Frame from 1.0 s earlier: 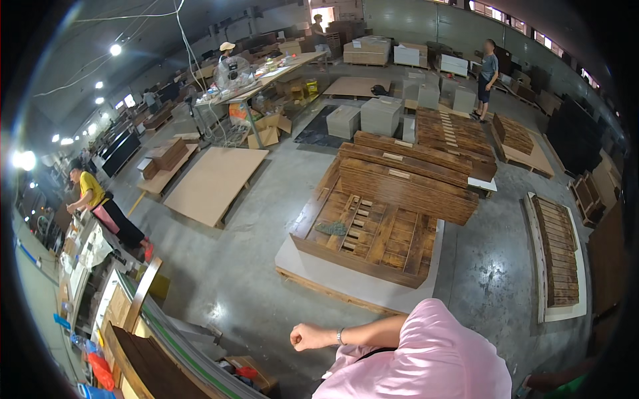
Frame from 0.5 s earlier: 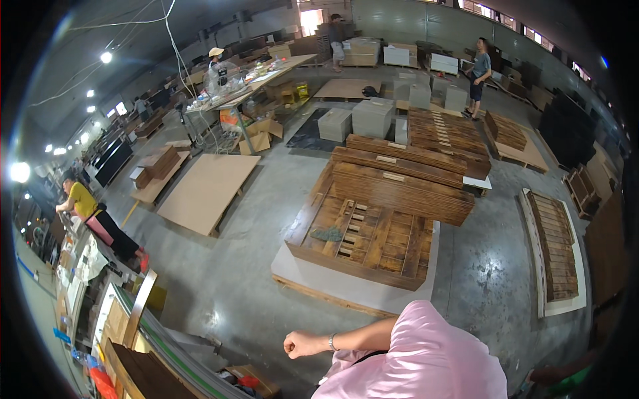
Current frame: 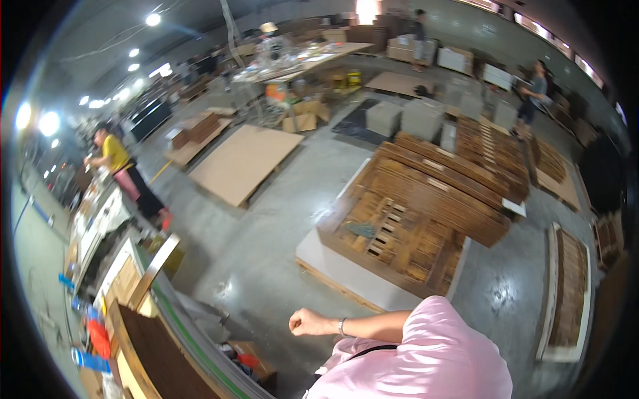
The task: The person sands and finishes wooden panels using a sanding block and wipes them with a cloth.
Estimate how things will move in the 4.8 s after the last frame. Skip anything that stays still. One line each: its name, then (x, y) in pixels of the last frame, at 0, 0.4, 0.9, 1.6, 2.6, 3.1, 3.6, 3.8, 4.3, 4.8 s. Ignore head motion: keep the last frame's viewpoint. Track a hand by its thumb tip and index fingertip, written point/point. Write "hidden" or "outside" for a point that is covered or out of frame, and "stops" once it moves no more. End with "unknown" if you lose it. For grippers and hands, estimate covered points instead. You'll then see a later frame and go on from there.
white wiping cloth: hidden outside outside outside outside outside outside outside outside (140, 367)
left hand: (181, 396)/(178, 392) outside outside outside outside outside outside outside stops
right hand: (294, 333)/(294, 332) (246, 343)/(245, 342) outside outside outside outside outside (159, 387)/(158, 384) (158, 397)/(153, 391) (140, 359)/(136, 358)

